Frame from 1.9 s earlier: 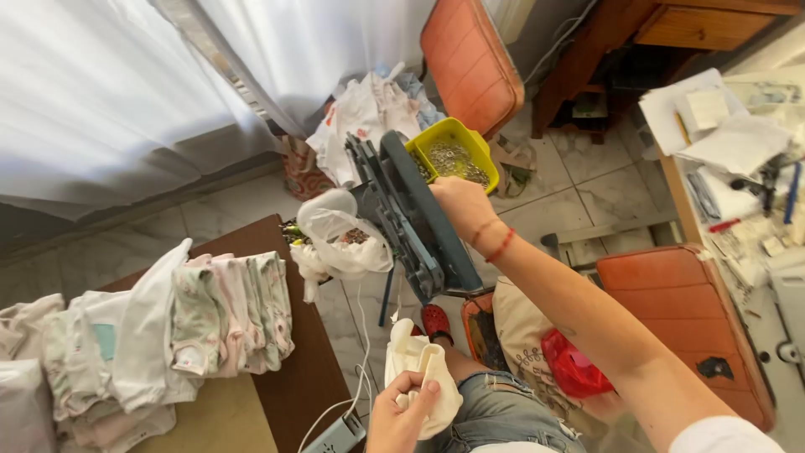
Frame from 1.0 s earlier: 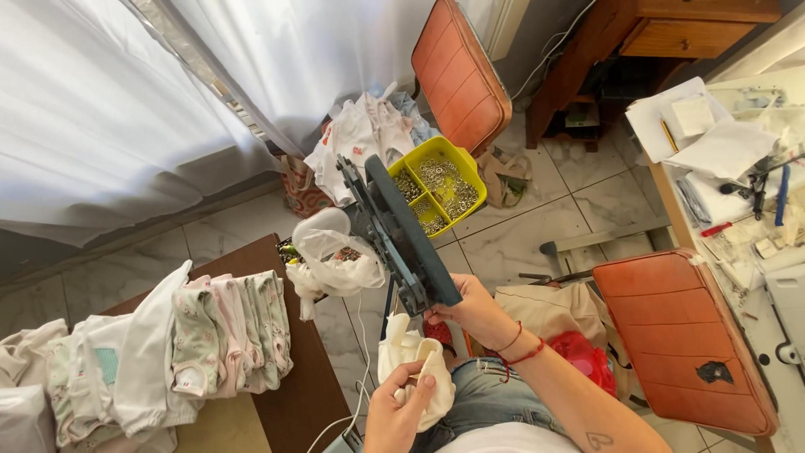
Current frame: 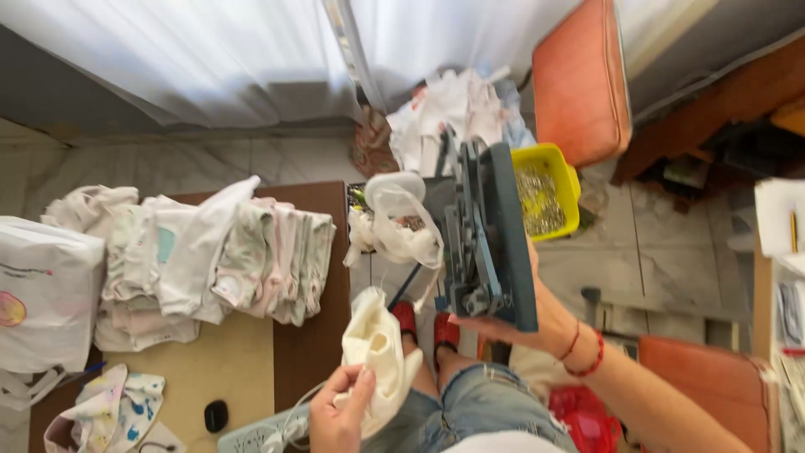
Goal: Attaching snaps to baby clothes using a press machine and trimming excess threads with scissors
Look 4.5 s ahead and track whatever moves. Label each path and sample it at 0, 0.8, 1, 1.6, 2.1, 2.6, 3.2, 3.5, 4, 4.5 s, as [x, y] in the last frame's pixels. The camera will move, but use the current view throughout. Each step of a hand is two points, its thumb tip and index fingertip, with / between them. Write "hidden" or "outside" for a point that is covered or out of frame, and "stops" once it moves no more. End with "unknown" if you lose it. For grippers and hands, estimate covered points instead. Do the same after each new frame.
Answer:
cream baby bodysuit: [379, 356] [428, 342] [433, 344] [423, 347] [419, 348] [416, 345] [399, 350] [377, 377] outside outside
left hand: [369, 375]/[374, 378] [439, 343]/[444, 346] [441, 351]/[450, 348] [431, 357]/[445, 349] [420, 339]/[437, 339] [436, 346]/[446, 355] [428, 372]/[432, 380] [406, 392]/[403, 401] outside outside
right hand: [459, 324]/[479, 257] [545, 214]/[541, 211] [536, 225]/[544, 218] [537, 216]/[535, 210] [475, 336]/[464, 331] [452, 349]/[449, 343] [446, 356]/[446, 356] [425, 365]/[420, 351] [328, 366]/[323, 370] [315, 368]/[311, 371]

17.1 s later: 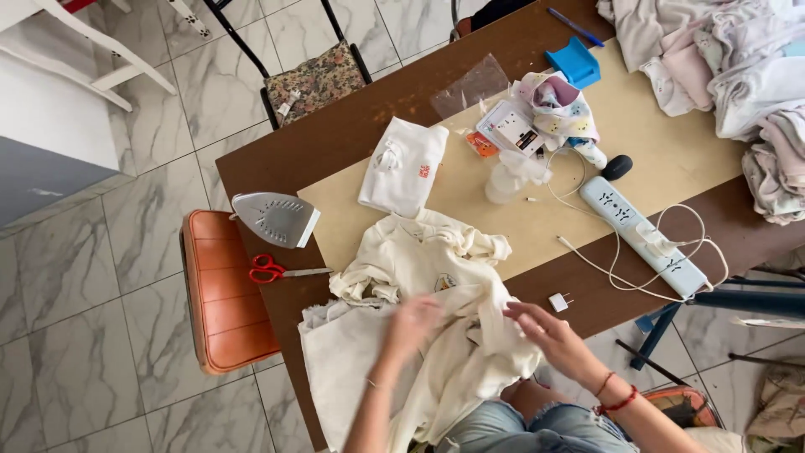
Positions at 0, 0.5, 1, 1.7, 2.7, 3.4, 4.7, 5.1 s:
cream baby bodysuit: [472, 352] [497, 317] [526, 340] [497, 343] [523, 357] [522, 355] [520, 352] [517, 351]
red-handled scissors: [279, 271] [352, 310] [466, 372] [681, 394] [672, 424] [646, 414] [668, 413] [678, 392]
right hand: [528, 319]/[511, 309] [538, 361]/[529, 336] [535, 383]/[516, 376] [642, 435]/[634, 416] outside/[666, 426] outside/[645, 419] [650, 447]/[670, 419] [646, 426]/[679, 404]

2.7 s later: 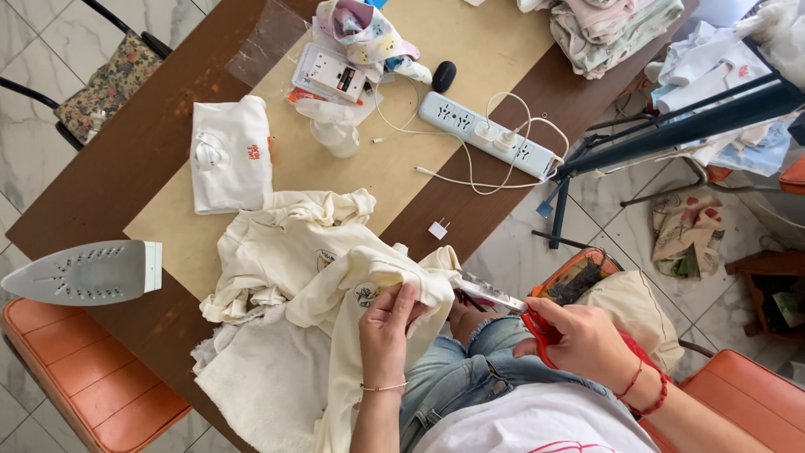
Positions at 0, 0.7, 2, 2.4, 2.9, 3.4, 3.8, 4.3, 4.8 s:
cream baby bodysuit: [375, 308] [374, 307] [372, 305] [370, 304] [370, 301] [365, 303] [381, 293] [385, 287] [388, 307]
red-handled scissors: [518, 308] [501, 308] [524, 295] [526, 273] [477, 214] [456, 203] stops
left hand: [409, 288]/[418, 283] [413, 293]/[420, 286] [414, 289]/[420, 284] [407, 292]/[414, 290] [387, 309]/[398, 299] [415, 308]/[400, 299] [433, 300]/[414, 290] [395, 279]/[393, 293] [415, 280]/[412, 264]
right hand: [514, 354]/[527, 307] [510, 344]/[511, 309] [525, 329]/[533, 298] [515, 314]/[536, 281] [496, 242]/[499, 232] [433, 270]/[431, 264] [446, 287]/[454, 290] [498, 209]/[496, 207] [439, 300]/[450, 297]

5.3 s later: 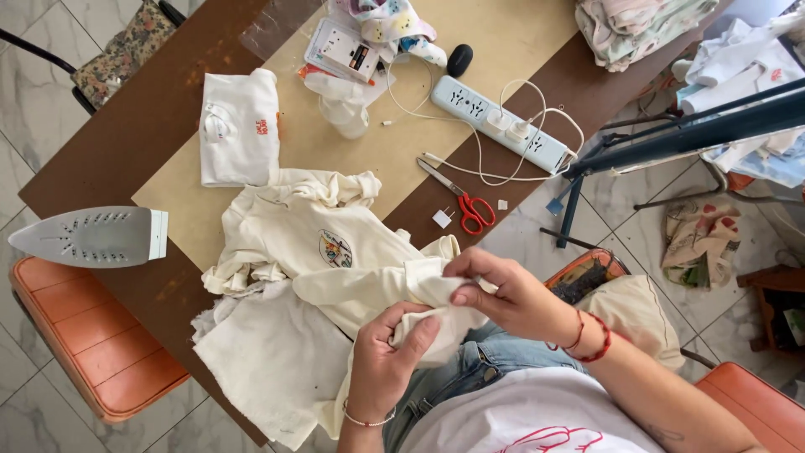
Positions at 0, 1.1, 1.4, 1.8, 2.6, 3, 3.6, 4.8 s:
cream baby bodysuit: [402, 305] [391, 287] [390, 284] [398, 280] [398, 276] [396, 275] [397, 276] [400, 294]
left hand: [434, 319]/[433, 319] [447, 318]/[445, 310] [446, 315]/[443, 308] [449, 313]/[448, 304] [450, 303]/[445, 300] [450, 304]/[446, 299] [451, 305]/[445, 296] [413, 325]/[428, 320]
right hand: [453, 292]/[451, 276] [459, 302]/[458, 293] [462, 307]/[457, 298] [461, 296]/[465, 292] [459, 295]/[457, 293] [459, 286]/[461, 288] [458, 285]/[460, 291] [540, 230]/[526, 231]

